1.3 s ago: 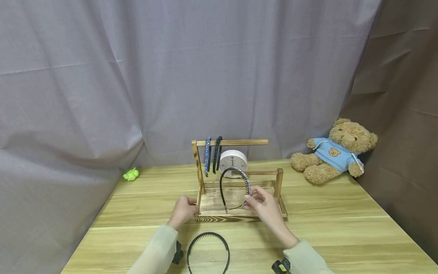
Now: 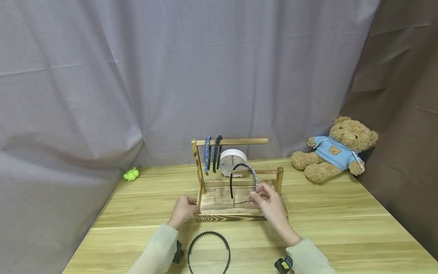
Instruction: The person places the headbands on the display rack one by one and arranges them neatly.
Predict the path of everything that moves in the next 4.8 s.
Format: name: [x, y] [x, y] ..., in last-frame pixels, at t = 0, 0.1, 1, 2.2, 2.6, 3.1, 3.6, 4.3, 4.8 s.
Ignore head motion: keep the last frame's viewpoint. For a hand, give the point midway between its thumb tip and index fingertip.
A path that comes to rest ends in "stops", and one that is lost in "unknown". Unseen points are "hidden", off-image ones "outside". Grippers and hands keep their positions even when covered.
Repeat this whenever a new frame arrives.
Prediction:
black toothed headband with silver-blue rhinestones: [244, 183] [246, 183] [259, 183] [270, 181] stops
right hand: [258, 193] [259, 193] [271, 194] [278, 193] [279, 193] [281, 195] [276, 204] [264, 220] [254, 231]

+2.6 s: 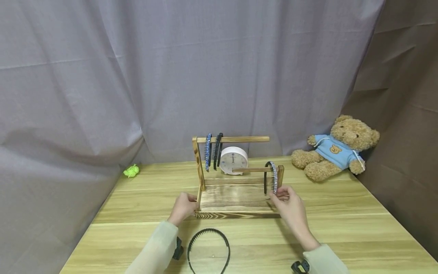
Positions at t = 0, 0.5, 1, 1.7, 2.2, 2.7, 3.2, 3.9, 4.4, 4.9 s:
right hand: [280, 191] [281, 194] [276, 203] [264, 218] [253, 229] [241, 240] [233, 243] [236, 246] [236, 244] [234, 238]

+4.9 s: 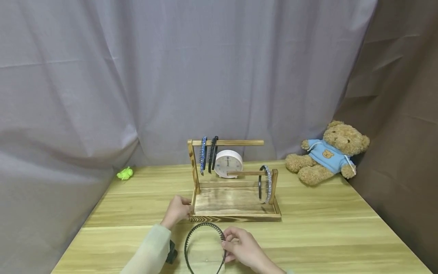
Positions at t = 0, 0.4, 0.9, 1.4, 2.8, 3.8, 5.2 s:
plain black toothed headband: [205, 248] [205, 242] [212, 226] [217, 214] [226, 193] [233, 186] hidden
right hand: [228, 241] [228, 233] [234, 223] [237, 215] [243, 198] [247, 193] unknown

